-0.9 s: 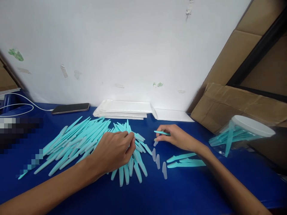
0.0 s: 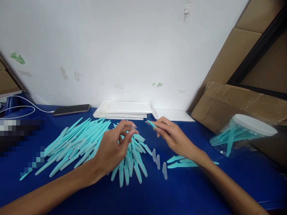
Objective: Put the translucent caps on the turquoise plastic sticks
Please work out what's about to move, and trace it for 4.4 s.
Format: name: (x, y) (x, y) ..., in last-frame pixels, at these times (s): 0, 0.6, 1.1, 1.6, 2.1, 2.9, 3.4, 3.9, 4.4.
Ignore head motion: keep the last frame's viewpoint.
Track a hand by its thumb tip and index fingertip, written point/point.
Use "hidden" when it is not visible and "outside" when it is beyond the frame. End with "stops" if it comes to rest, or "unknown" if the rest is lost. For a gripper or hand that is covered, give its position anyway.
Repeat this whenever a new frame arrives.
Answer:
turquoise plastic stick: (154, 126) (147, 134) (145, 140) (149, 140) hidden hidden hidden hidden hidden
turquoise plastic stick: (177, 158) (177, 158) (177, 158) (177, 158) (177, 158) (174, 141) (164, 137) (166, 132) (163, 131)
translucent cap: (133, 127) (136, 131) (136, 140) hidden hidden hidden hidden hidden hidden
translucent cap: (154, 155) (154, 155) (154, 155) (154, 155) (154, 155) (154, 155) (154, 162) (154, 161) (139, 134)
left hand: (135, 131)/(135, 128) (139, 131)/(137, 130) (144, 140)/(144, 143) (140, 145)/(144, 144) (127, 137)/(129, 137) (148, 180)/(162, 162) (151, 181)/(159, 173) (148, 171)/(158, 170) (138, 139)/(142, 135)
right hand: (157, 129)/(145, 124) (150, 137)/(144, 135) (148, 143)/(142, 132) (150, 145)/(144, 127) (183, 168)/(173, 152) (167, 142)/(170, 142) (162, 137)/(164, 138) (160, 134)/(158, 131) (158, 132)/(155, 131)

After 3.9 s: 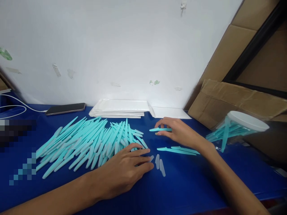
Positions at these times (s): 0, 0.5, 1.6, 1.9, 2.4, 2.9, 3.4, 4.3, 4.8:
turquoise plastic stick: (162, 130) (159, 128) (152, 134) (150, 139) (150, 133) (150, 130) (130, 130) (124, 133) (124, 133)
turquoise plastic stick: (176, 151) (176, 151) (176, 151) (176, 151) (176, 151) (176, 151) (176, 151) (166, 140) (156, 131)
translucent cap: (151, 158) (136, 132) (137, 136) (140, 141) (138, 134) (138, 135) hidden hidden hidden
left hand: (145, 169)/(155, 167) (135, 137)/(139, 133) (139, 136)/(140, 134) (140, 138)/(144, 139) (135, 133)/(139, 133) (134, 139)/(137, 136) (129, 135)/(123, 136) (144, 172)/(154, 173) (135, 152)/(151, 146)
right hand: (157, 132)/(155, 129) (155, 130)/(152, 129) (147, 138)/(142, 128) (142, 144)/(138, 123) (146, 135)/(143, 121) (151, 133)/(148, 125) (165, 154)/(162, 144) (157, 138)/(158, 137) (156, 134)/(158, 134)

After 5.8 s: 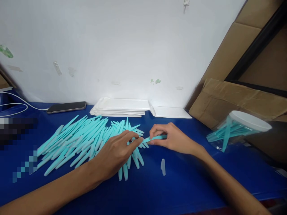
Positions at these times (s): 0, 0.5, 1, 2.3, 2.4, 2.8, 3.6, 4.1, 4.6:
turquoise plastic stick: (156, 138) (153, 140) (151, 134) hidden hidden hidden hidden hidden hidden
turquoise plastic stick: (203, 153) (203, 153) hidden (180, 144) (178, 142) (168, 135) (161, 134) (155, 140) (154, 136)
translucent cap: (163, 167) (163, 167) (163, 167) (163, 167) (163, 167) (155, 155) (142, 135) (145, 142) (143, 139)
left hand: (129, 143)/(143, 140) (133, 143)/(144, 140) (136, 140)/(141, 135) (150, 173)/(161, 158) (152, 186)/(169, 169) (152, 177)/(160, 174) (131, 143)/(144, 137) (134, 147)/(147, 141) (138, 143)/(145, 136)
right hand: (150, 142)/(152, 140) (146, 144)/(150, 140) (148, 136)/(146, 138) (165, 139)/(166, 139) (164, 137)/(164, 138) (162, 131)/(163, 134) (155, 136)/(154, 138) (148, 143)/(145, 140) (151, 138)/(151, 138)

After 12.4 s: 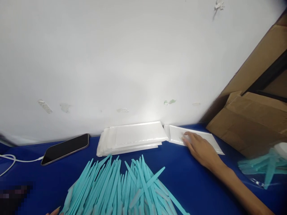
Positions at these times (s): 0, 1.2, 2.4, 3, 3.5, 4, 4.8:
bunch of capped turquoise sticks: hidden hidden (119, 181) (134, 166) (111, 141) (127, 155) (132, 166)
right hand: (184, 139)/(184, 136) (184, 149)/(175, 145) (178, 149)/(171, 143) (140, 139)/(127, 136) (135, 143)/(127, 155) unknown

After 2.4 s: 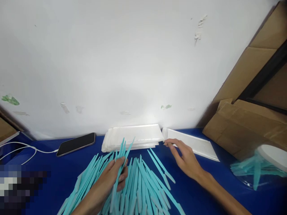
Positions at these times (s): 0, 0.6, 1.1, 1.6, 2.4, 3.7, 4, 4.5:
bunch of capped turquoise sticks: (120, 167) (132, 153) (116, 133) (127, 147) (131, 155) (134, 154) stops
left hand: (129, 156)/(125, 169) (143, 153)/(137, 168) (126, 123)/(126, 141) (137, 135)/(137, 143) (142, 144)/(145, 146) (142, 145)/(144, 143) (142, 144)/(145, 143) (136, 148)/(144, 139)
right hand: (171, 146)/(165, 141) (137, 132)/(128, 130) (134, 139)/(127, 147) unknown

